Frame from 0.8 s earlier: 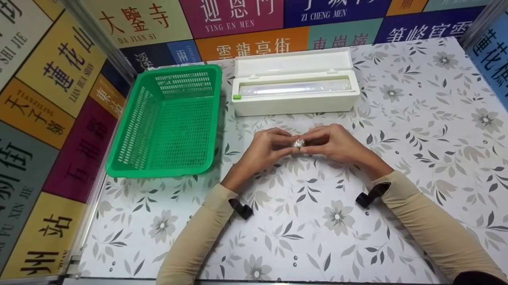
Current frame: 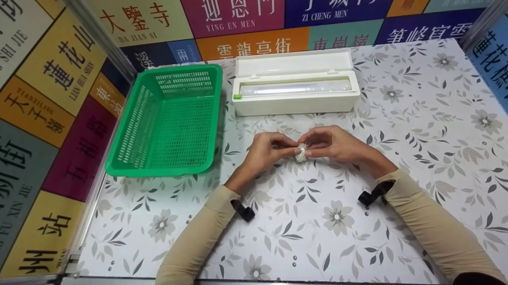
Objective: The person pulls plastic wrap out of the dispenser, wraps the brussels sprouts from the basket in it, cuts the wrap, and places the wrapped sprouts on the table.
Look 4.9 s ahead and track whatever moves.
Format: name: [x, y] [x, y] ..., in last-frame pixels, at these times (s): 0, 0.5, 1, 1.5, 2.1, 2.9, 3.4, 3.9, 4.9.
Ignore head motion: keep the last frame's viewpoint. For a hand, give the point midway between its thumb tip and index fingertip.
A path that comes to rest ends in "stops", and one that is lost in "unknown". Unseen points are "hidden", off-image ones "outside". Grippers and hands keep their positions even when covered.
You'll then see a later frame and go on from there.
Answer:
plastic-wrapped brussels sprout: [301, 151] [299, 149] [298, 145] [297, 141] [299, 148] [301, 154] stops

